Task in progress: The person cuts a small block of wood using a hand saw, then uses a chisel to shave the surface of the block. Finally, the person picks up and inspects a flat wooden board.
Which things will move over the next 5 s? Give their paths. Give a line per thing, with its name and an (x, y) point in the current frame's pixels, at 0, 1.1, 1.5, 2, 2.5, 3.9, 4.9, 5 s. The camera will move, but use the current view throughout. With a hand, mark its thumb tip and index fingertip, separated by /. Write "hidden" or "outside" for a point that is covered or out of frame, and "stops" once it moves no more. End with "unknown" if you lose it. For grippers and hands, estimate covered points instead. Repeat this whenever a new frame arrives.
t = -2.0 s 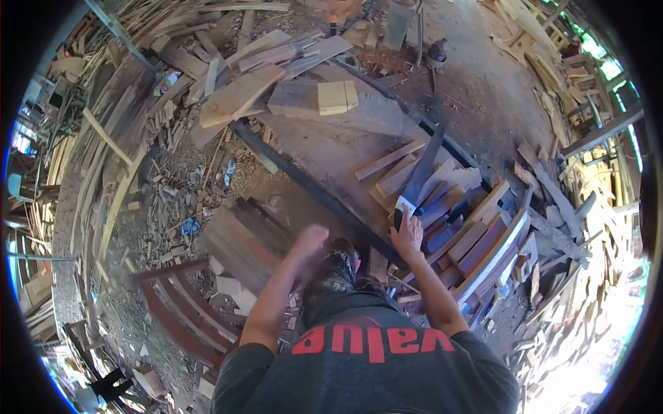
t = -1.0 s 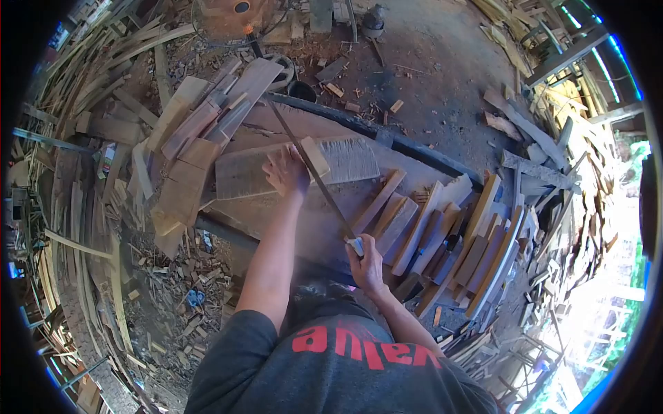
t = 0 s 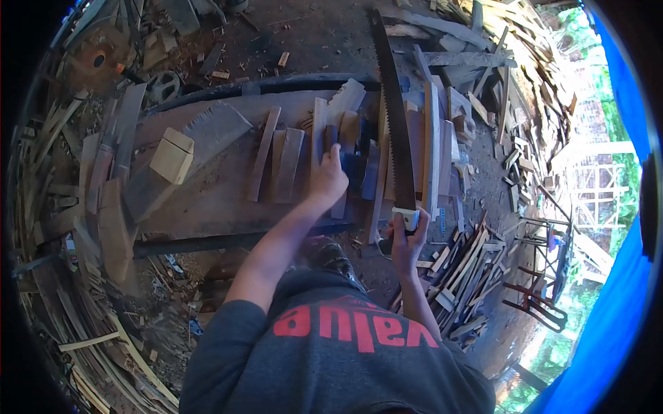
hand saw: (397, 129) (199, 163) (209, 173) (200, 166) (209, 174) (212, 175) (189, 158) (174, 145)
left hand: (340, 169)/(336, 148) (157, 145)/(157, 145) stops
right hand: (397, 215)/(408, 210) (250, 205)/(253, 192) (246, 211)/(247, 196) (237, 205)/(237, 192) (247, 217)/(248, 203) (253, 214)/(255, 203) (229, 197)/(232, 187) (208, 176)/(209, 165)

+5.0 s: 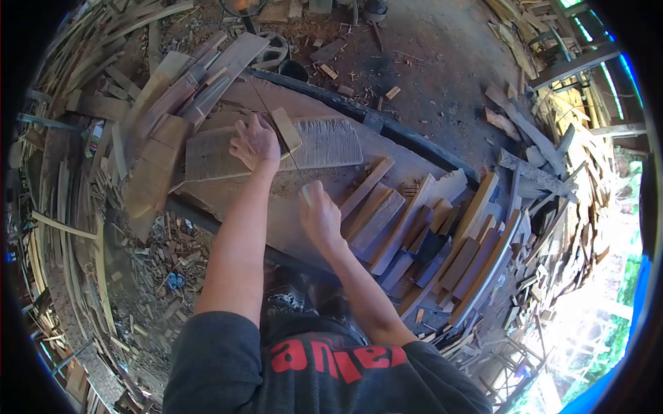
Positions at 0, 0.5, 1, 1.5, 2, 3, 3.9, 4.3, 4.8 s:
hand saw: (283, 142) (284, 142) (282, 138) (282, 137) (282, 142) (313, 202) (313, 200) (302, 170) (299, 163)
right hand: (303, 198)/(311, 189) (300, 194)/(311, 187) (298, 188)/(307, 180) (297, 190)/(306, 183) (294, 193)/(306, 183) (337, 259)/(343, 245) (340, 269)/(346, 248) (325, 235)/(330, 218) (320, 237)/(327, 222)

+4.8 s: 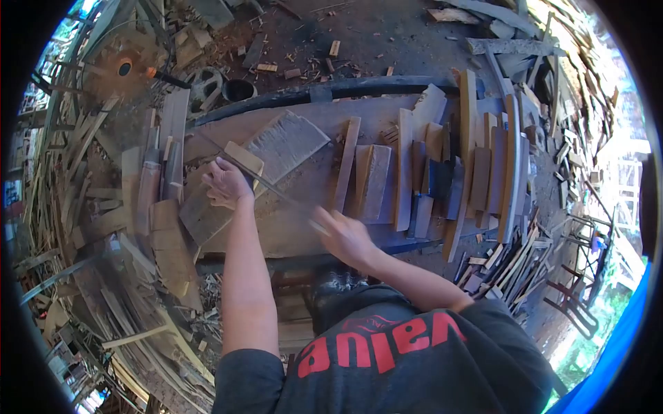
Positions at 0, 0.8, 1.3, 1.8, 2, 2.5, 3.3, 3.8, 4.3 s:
hand saw: (265, 183) (234, 163) (232, 163) (301, 200) (296, 195) (254, 168) (283, 189) (270, 179) (252, 171)
right hand: (323, 233)/(321, 218) (289, 201)/(284, 186) (287, 204)/(279, 184) (347, 242)/(349, 227) (346, 237)/(349, 225) (312, 209)/(310, 200) (323, 225)/(321, 210) (307, 213)/(309, 199) (289, 204)/(293, 190)

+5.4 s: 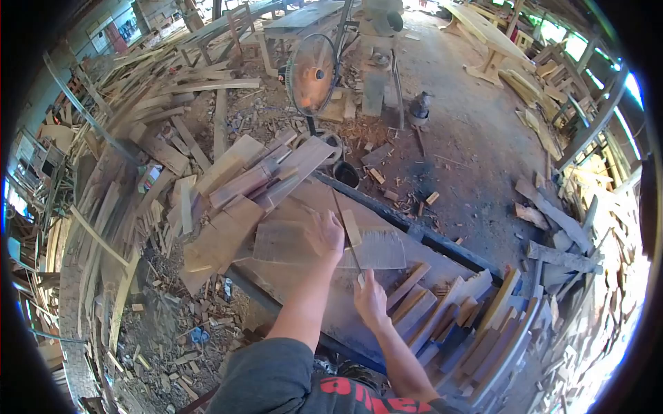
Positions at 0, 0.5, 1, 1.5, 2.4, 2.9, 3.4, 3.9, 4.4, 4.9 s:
hand saw: (348, 238) (346, 239) (345, 241) (344, 240) (350, 247) (351, 247) (351, 244) (351, 251) (351, 237) (361, 265)
right hand: (359, 286)/(369, 279) (352, 280)/(361, 272) (354, 287)/(365, 280) (352, 284)/(362, 276) (356, 283)/(362, 272) (357, 286)/(362, 276) (358, 281)/(361, 275) (359, 291)/(364, 282) (356, 280)/(361, 273) (372, 315)/(380, 311)

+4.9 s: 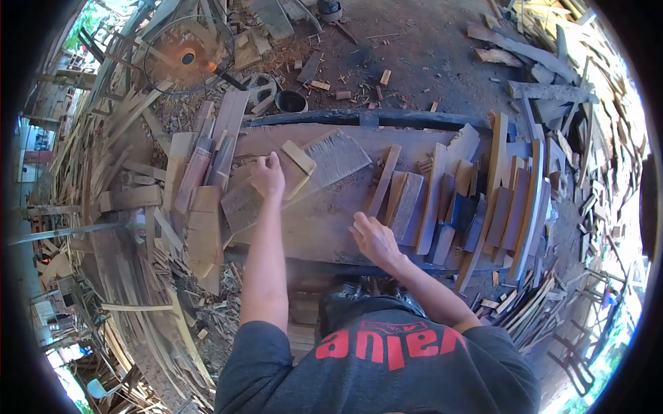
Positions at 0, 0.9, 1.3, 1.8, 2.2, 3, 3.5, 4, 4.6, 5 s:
hand saw: (314, 186) (318, 187) (325, 202) (330, 199) (309, 176) (321, 183) (326, 197) (353, 224) (328, 202) (319, 194)
small pale wood block: (291, 169) (291, 175) (293, 181) (302, 182) (295, 163) (292, 159) (291, 171) (292, 172) (290, 169) (285, 166)
left hand: (272, 156)/(265, 160) (288, 192)/(275, 176) (296, 202)/(278, 185) (297, 184)/(285, 170) (284, 163)/(273, 155) (276, 148)/(269, 155) (274, 164)/(268, 169) (275, 165)/(271, 168) (273, 162)/(269, 167) (270, 159)/(265, 163)
right hand: (353, 230)/(359, 222) (363, 244)/(368, 237) (364, 250)/(369, 242) (367, 244)/(374, 235) (347, 223)/(354, 216) (353, 229)/(359, 223) (358, 235)/(363, 228) (384, 262)/(389, 258) (369, 247)/(373, 242) (361, 237)/(362, 231)

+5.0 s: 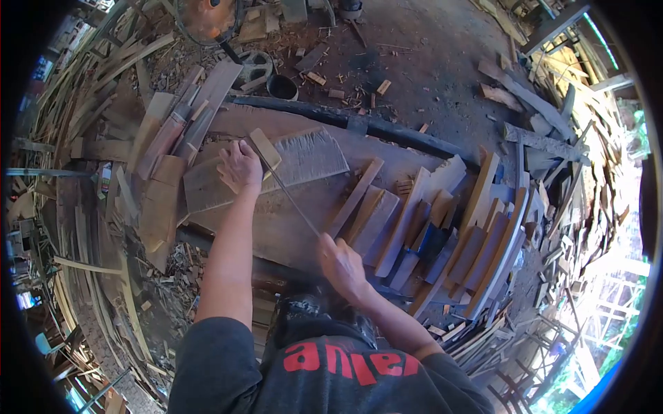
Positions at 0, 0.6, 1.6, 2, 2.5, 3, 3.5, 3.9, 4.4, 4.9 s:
hand saw: (287, 194) (265, 164) (299, 205) (276, 165) (278, 169) (271, 159) (266, 154) (293, 205) (281, 172) (273, 150)
small pale wood block: (258, 154) (257, 153) (272, 160) (273, 161) (271, 156) (265, 153) (262, 150) (266, 151) (274, 160) (266, 158)
left hand: (243, 143)/(238, 146) (242, 143)/(236, 146) (256, 146)/(249, 152) (258, 149)/(251, 154) (255, 145)/(248, 151) (249, 140)/(244, 146) (245, 137)/(240, 141) (249, 136)/(244, 140) (257, 146)/(251, 149) (257, 146)/(252, 150)
right hand: (322, 248)/(325, 243) (290, 211)/(295, 202) (325, 260)/(331, 252) (301, 216)/(302, 206) (301, 213)/(302, 203) (289, 200)/(291, 189) (283, 196)/(288, 185) (319, 259)/(322, 248) (301, 210)/(305, 202) (293, 203)/(294, 190)

